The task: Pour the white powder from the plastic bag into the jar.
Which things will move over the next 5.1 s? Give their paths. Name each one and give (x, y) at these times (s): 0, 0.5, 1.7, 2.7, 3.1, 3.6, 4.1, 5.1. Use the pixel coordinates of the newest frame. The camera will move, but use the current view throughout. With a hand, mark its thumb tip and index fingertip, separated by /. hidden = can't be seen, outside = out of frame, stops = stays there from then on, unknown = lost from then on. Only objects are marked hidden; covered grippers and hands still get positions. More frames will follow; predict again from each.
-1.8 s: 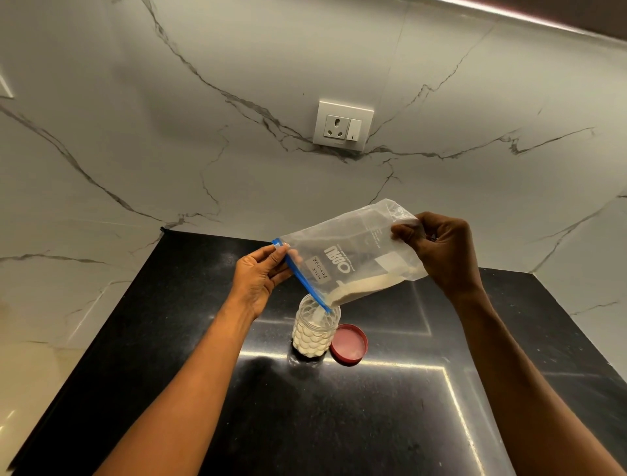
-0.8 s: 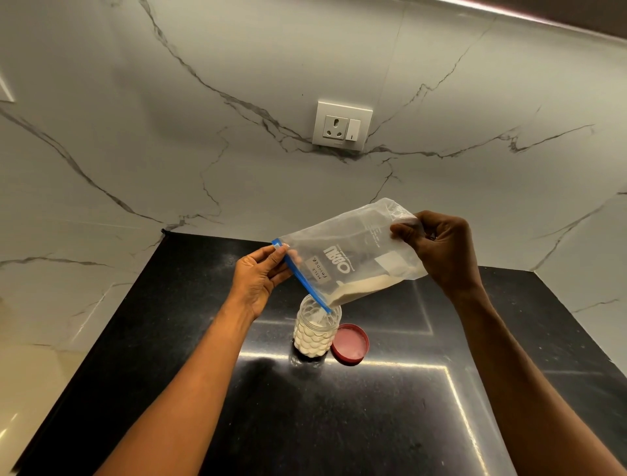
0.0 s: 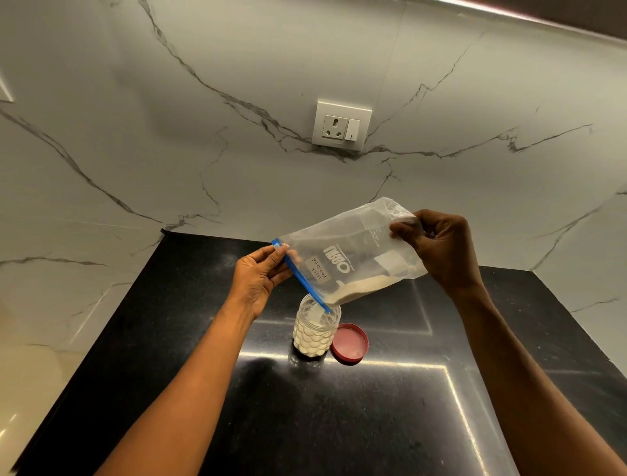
right hand: (394, 226)/(396, 224) (395, 224)/(395, 222) (391, 222)/(393, 221) (391, 222)/(393, 219) (392, 219)/(393, 216) (392, 219)/(394, 214) (390, 214)/(391, 210) (388, 211)/(389, 208)

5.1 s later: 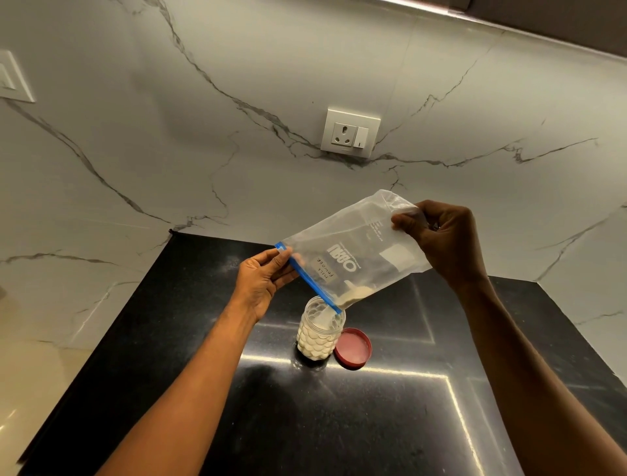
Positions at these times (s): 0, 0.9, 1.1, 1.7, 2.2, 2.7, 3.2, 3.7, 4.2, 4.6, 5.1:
clear plastic bag with blue zipper: (357, 249) (356, 248) (354, 247) (350, 247) (351, 247) (352, 247) (354, 248) (350, 250) (347, 252) (343, 251) (342, 256)
right hand: (396, 217)/(397, 215) (393, 216)/(395, 214) (391, 214)/(393, 212) (387, 212)/(391, 212) (386, 214)/(391, 214) (390, 213)/(394, 214) (391, 214)/(394, 214) (384, 217)/(387, 220) (379, 216)/(383, 216) (374, 219)/(378, 219) (373, 221)/(377, 221)

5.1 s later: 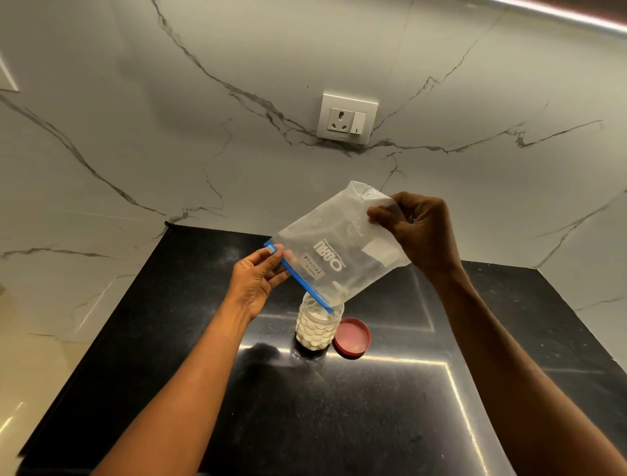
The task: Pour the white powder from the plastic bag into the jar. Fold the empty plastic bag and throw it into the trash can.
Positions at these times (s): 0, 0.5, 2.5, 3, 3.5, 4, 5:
clear plastic bag with blue zipper: (339, 245) (329, 250) (297, 308) (282, 317) (314, 293) (337, 250) (372, 240)
right hand: (370, 209)/(374, 209) (372, 239)/(373, 220) (328, 295)/(326, 300) (329, 302)/(334, 301) (337, 290)/(331, 287) (344, 271)/(343, 271) (346, 319)/(342, 313)

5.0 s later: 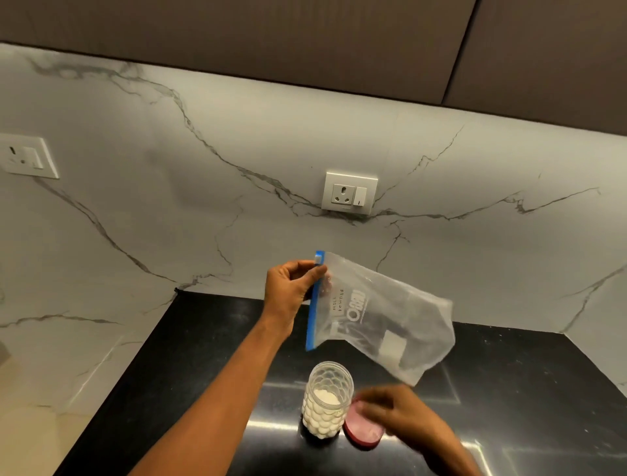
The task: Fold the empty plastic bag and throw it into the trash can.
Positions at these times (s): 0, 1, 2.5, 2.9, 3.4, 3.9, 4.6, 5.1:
clear plastic bag with blue zipper: (378, 317) (336, 301) (366, 326) (360, 306) (354, 289) (352, 245) (359, 264) (354, 269)
left hand: (324, 269)/(322, 267) (339, 226)/(338, 225) (309, 270)/(310, 273) (297, 265)/(300, 267) (332, 251)/(330, 236) (311, 207)/(318, 208) (309, 231)/(307, 230) (306, 249)/(309, 242)
right hand: (354, 407)/(350, 398) (357, 320)/(355, 307) (408, 250)/(402, 253) (405, 245)/(400, 247) (380, 224)/(375, 222) (410, 272)/(398, 251) (423, 261)/(411, 263) (401, 277)/(394, 279)

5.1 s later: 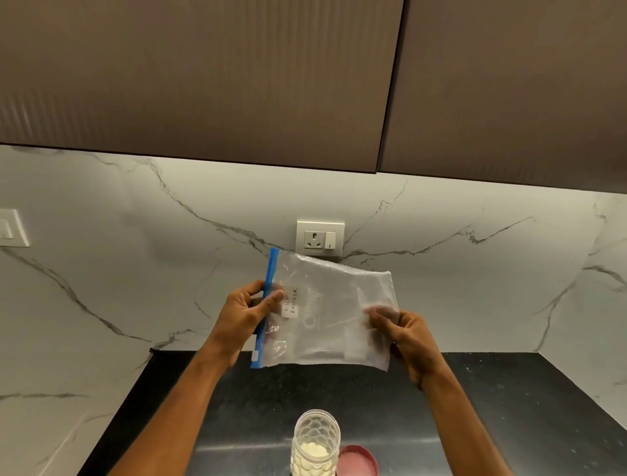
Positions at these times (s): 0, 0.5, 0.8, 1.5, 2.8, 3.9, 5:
clear plastic bag with blue zipper: (327, 312) (335, 314) (334, 322) (335, 322) (330, 337) (327, 345) (315, 351)
left hand: (280, 297)/(284, 290) (279, 305)/(286, 291) (270, 305)/(279, 304) (282, 301)/(291, 304) (311, 292)/(329, 254) (317, 349)/(320, 340) (293, 337)/(304, 335)
right hand: (371, 316)/(366, 318) (389, 306)/(377, 295) (400, 314)/(387, 307) (406, 325)/(390, 333) (311, 339)/(313, 318) (338, 337)/(336, 328) (343, 335)/(326, 332)

